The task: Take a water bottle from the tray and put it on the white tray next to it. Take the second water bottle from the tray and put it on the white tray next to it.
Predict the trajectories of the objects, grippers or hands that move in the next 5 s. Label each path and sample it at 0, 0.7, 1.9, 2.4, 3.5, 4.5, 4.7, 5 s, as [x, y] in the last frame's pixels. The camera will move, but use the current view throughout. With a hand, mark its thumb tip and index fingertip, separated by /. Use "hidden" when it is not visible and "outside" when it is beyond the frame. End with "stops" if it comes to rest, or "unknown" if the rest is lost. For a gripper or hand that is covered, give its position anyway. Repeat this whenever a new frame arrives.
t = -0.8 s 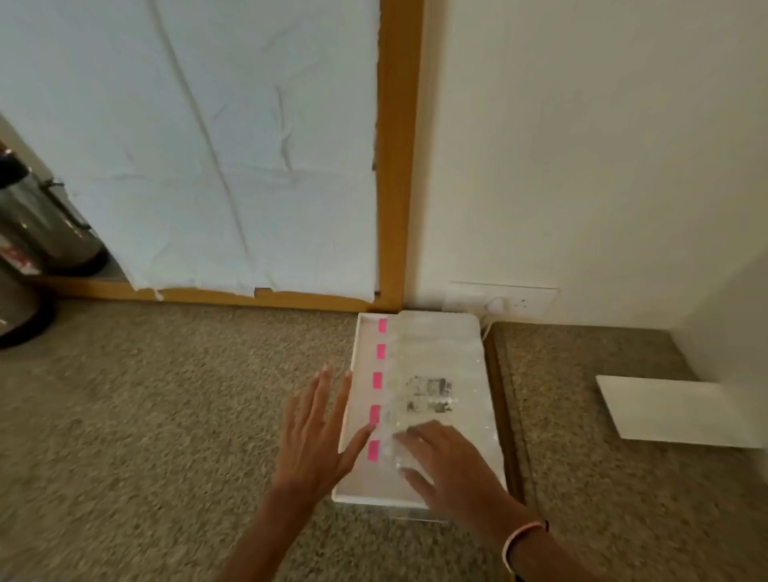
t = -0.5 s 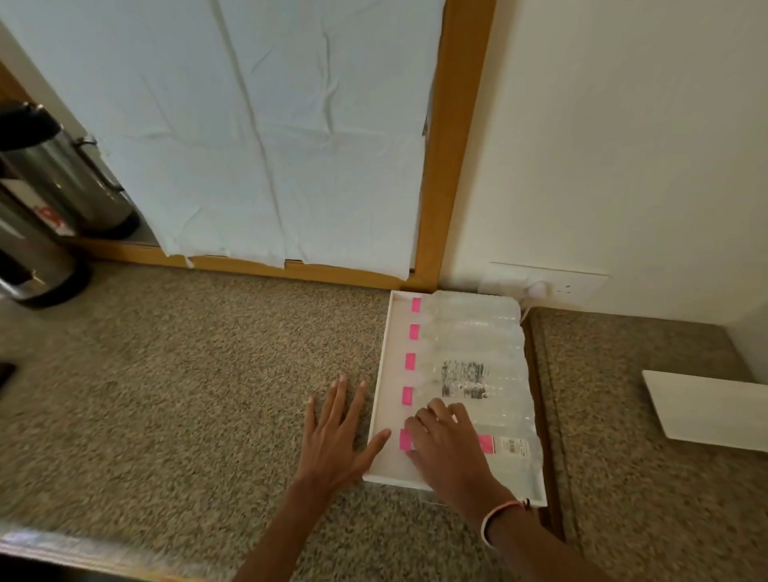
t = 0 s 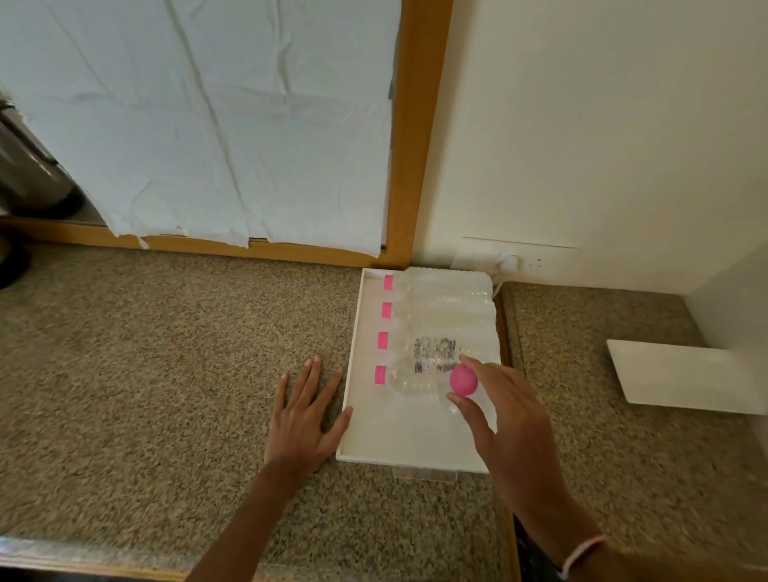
clear water bottle with pink cap: [456, 394] [654, 367] [691, 360] stops
clear water bottle with pink cap: [432, 377] [432, 377] [432, 377] [432, 377] [470, 354] outside outside [748, 363]
left hand: [346, 410]/[337, 373] [566, 365]/[529, 303] [625, 400]/[585, 356] [546, 363]/[505, 308] [406, 407]/[371, 348] [616, 393]/[580, 340] [617, 402]/[583, 356] [614, 412]/[583, 364]
right hand: [457, 396]/[467, 363] [701, 352]/[717, 314] [725, 352]/[736, 331] [640, 342]/[654, 319] [476, 322]/[496, 297] outside outside outside

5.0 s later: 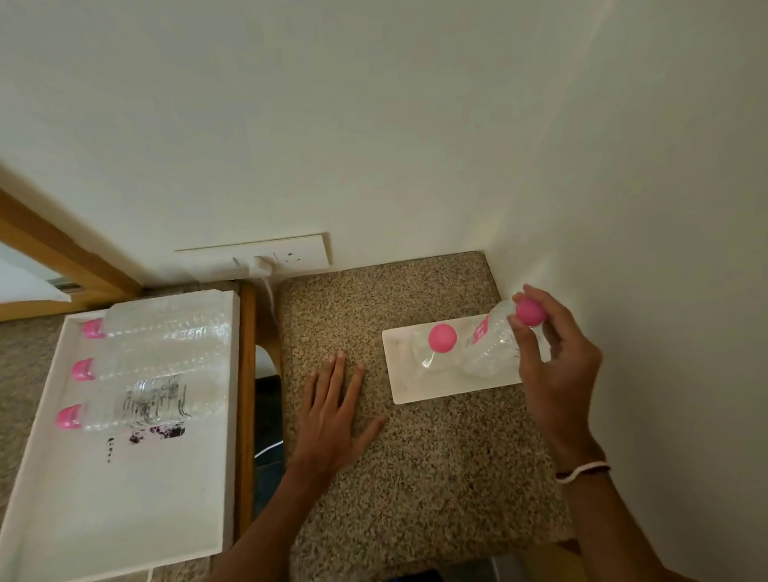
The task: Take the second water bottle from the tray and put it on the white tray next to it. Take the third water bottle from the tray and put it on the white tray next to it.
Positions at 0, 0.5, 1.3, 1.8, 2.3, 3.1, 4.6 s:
clear water bottle with pink cap: [497, 337] [476, 334] [467, 332] stops
clear water bottle with pink cap: [144, 407] [144, 407] [144, 407] [154, 400] [103, 371] [362, 238] [520, 337]
left hand: [384, 417]/[357, 366] [382, 414]/[357, 363] [187, 428]/[135, 373] [128, 465]/[72, 417] [135, 458]/[72, 410] [222, 434]/[184, 375] [373, 428]/[339, 383]
right hand: [515, 318]/[526, 287] [481, 327]/[484, 294] [174, 343]/[173, 325] [89, 431]/[89, 411] [52, 359]/[86, 343] [350, 201]/[379, 156] [529, 327]/[541, 297]

